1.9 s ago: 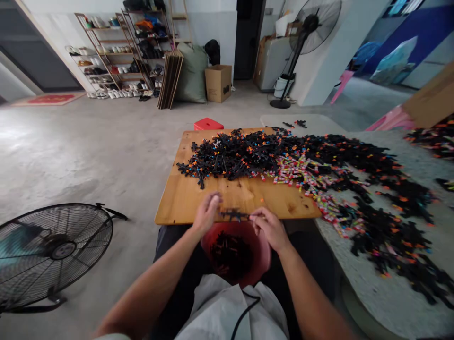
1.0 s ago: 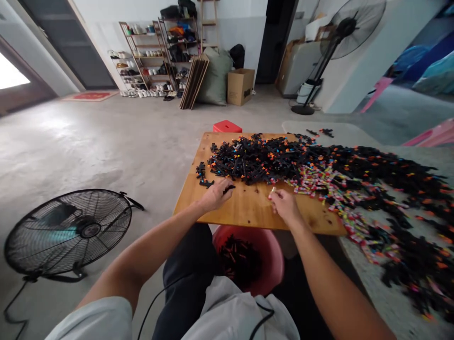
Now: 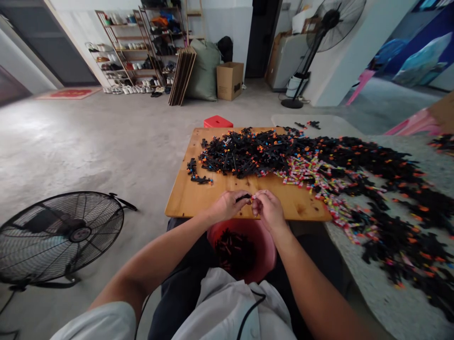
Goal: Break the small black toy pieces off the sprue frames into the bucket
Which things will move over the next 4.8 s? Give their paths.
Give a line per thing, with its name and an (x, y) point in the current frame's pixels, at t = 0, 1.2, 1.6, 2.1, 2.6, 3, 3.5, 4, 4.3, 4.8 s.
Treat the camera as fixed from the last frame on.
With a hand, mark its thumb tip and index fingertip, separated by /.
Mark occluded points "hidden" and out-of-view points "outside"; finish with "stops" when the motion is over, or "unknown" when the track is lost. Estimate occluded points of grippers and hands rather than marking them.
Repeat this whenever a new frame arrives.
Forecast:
black toy gun with blue tip: (201, 179) hidden (213, 186) (217, 185) (228, 186) (228, 184) (232, 187) stops
pink and white stick: hidden hidden (288, 179) (265, 190) (239, 199) (238, 201) (243, 201) (245, 204) stops
left hand: (248, 200)/(251, 202) (218, 185)/(221, 183) (212, 189)/(213, 187) (219, 177)/(219, 172) (226, 172)/(226, 172) (226, 176)/(225, 173) (226, 174)/(226, 172) (230, 175)/(231, 173) stops
right hand: (256, 194)/(257, 197) (251, 228)/(254, 232) (288, 181)/(287, 183) (262, 188)/(264, 191) (240, 199)/(240, 199) (239, 202)/(239, 203) (245, 203)/(245, 203) (247, 206)/(248, 204) (249, 205)/(246, 206) (245, 206)/(242, 209)

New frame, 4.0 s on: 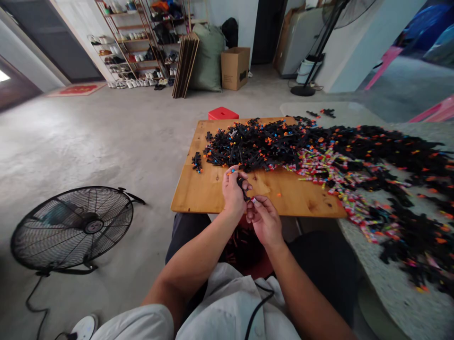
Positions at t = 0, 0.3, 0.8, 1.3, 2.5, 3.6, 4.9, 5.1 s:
black toy gun with blue tip: (242, 185) (242, 186) (241, 184) (246, 197) hidden hidden hidden hidden
black toy gun: hidden hidden hidden hidden (203, 185) (228, 185) hidden hidden
pink and white stick: (253, 200) (253, 201) (250, 202) (258, 208) hidden hidden hidden hidden
pink and white stick: hidden hidden hidden hidden (281, 193) (240, 195) (260, 233) hidden
left hand: (237, 170)/(237, 168) (238, 170)/(238, 168) (237, 172)/(237, 169) (229, 174)/(231, 170) (202, 185)/(211, 180) (229, 169)/(231, 173) (208, 188)/(213, 180) (207, 191)/(212, 188)
right hand: (255, 202)/(255, 201) (257, 202)/(254, 203) (252, 203)/(249, 206) (258, 211)/(257, 217) (276, 194)/(279, 194) (241, 197)/(240, 195) (262, 225)/(263, 230) (297, 185)/(293, 185)

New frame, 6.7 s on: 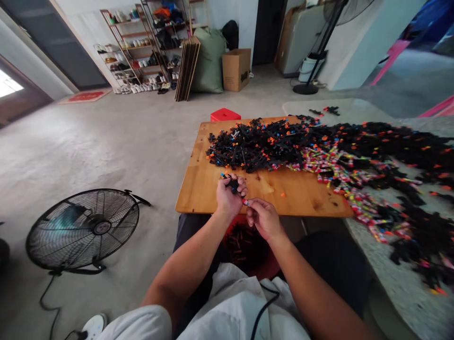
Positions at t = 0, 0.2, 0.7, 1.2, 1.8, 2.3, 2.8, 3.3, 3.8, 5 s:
black toy gun with blue and orange tip: (233, 185) (233, 186) (233, 189) (237, 193) (242, 231) hidden hidden hidden hidden hidden
black toy gun: hidden hidden hidden hidden hidden hidden (258, 170) (256, 190) (259, 193) (261, 197)
pink and white stick: hidden hidden hidden hidden hidden hidden hidden (282, 174) (274, 189) (273, 194)
left hand: (232, 178)/(233, 179) (233, 180)/(234, 180) (234, 182)/(233, 183) (235, 185)/(235, 186) (242, 174)/(243, 172) (260, 169)/(266, 169) (257, 175)/(260, 166) (251, 181)/(253, 177) (260, 195)/(260, 193) (264, 200)/(266, 199)
right hand: (247, 202)/(249, 207) (247, 203)/(249, 208) (250, 202)/(250, 204) (253, 202)/(253, 203) (265, 219)/(267, 225) (296, 173)/(296, 171) (287, 175)/(290, 171) (285, 177)/(284, 178) (272, 190)/(271, 189) (275, 195)/(270, 192)

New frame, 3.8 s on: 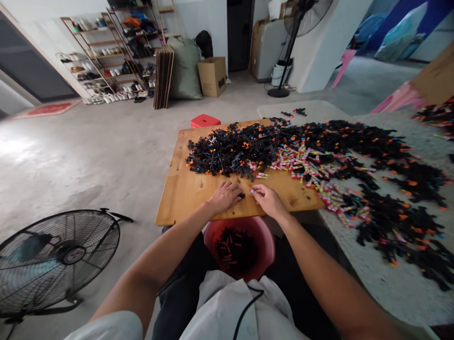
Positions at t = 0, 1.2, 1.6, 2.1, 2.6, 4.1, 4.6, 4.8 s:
black toy gun: (240, 195) (241, 200) (242, 201) (246, 217) hidden hidden hidden hidden
black toy gun: hidden hidden hidden hidden (248, 174) (246, 188) (244, 201) (245, 196)
pink and white stick: (253, 191) (252, 196) (253, 199) (256, 220) hidden hidden hidden hidden
pink and white stick: (261, 176) (261, 176) (261, 176) (261, 176) (261, 175) (256, 188) (259, 187) (258, 192)
left hand: (241, 198)/(242, 195) (244, 203)/(246, 201) (247, 206)/(246, 205) (252, 221)/(254, 214) (247, 178)/(254, 174) (250, 191)/(255, 192) (256, 199)/(257, 202) (254, 194)/(256, 198)
right hand: (252, 192)/(251, 190) (253, 197)/(250, 194) (252, 199)/(248, 197) (254, 221)/(250, 221) (265, 179)/(260, 177) (258, 188)/(256, 187) (260, 187)/(259, 187) (261, 190)/(259, 190)

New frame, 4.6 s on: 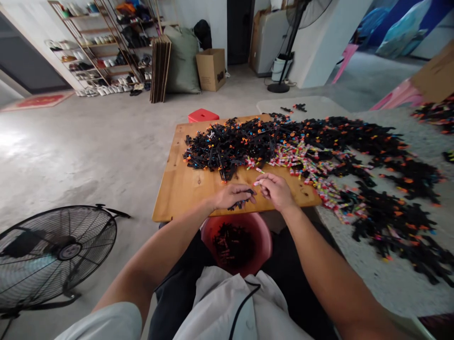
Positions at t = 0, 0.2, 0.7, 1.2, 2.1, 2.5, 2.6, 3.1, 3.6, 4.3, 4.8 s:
black toy gun: (242, 197) (243, 192) (243, 195) (242, 196) (243, 205) (237, 241) hidden hidden hidden hidden hidden
black toy gun: hidden hidden hidden (228, 173) (228, 173) (228, 173) (230, 175) (235, 175) (238, 193) (243, 197) (243, 198)
pink and white stick: (258, 183) (257, 189) (256, 191) (254, 194) (252, 198) hidden hidden hidden hidden hidden hidden
pink and white stick: (260, 170) (260, 170) (260, 170) (260, 170) (260, 170) (260, 170) (260, 170) (259, 170) (255, 185) (256, 199) (254, 200)
left hand: (254, 195)/(255, 198) (253, 190)/(254, 195) (254, 194)/(255, 198) (250, 196)/(252, 201) (250, 204)/(249, 211) (231, 191)/(235, 188) (225, 180)/(230, 173) (239, 181)/(232, 179) (238, 201)/(243, 195) (246, 200)/(253, 199) (246, 202)/(254, 201)
right hand: (258, 183)/(258, 183) (259, 186)/(258, 186) (258, 188)/(257, 188) (255, 189)/(255, 188) (252, 195)/(252, 195) (252, 223)/(251, 226) (250, 235)/(249, 237) (260, 173)/(260, 172) (254, 185)/(257, 188) (256, 198)/(256, 198) unknown

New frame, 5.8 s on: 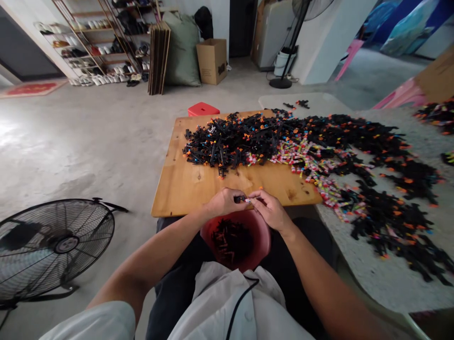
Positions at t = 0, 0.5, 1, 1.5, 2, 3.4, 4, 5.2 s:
black toy gun: (239, 199) (239, 201) (240, 200) (239, 200) (239, 203) (241, 204) (240, 203) (237, 209)
pink and white stick: (250, 199) (250, 200) (252, 201) (253, 202) (253, 205) (255, 203) (254, 203) (246, 209)
right hand: (251, 200)/(248, 199) (251, 201)/(249, 200) (254, 202)/(252, 201) (256, 203)/(253, 201) (255, 207)/(254, 205) (258, 202)/(257, 203) (257, 202)/(256, 203) (247, 206)/(247, 212)

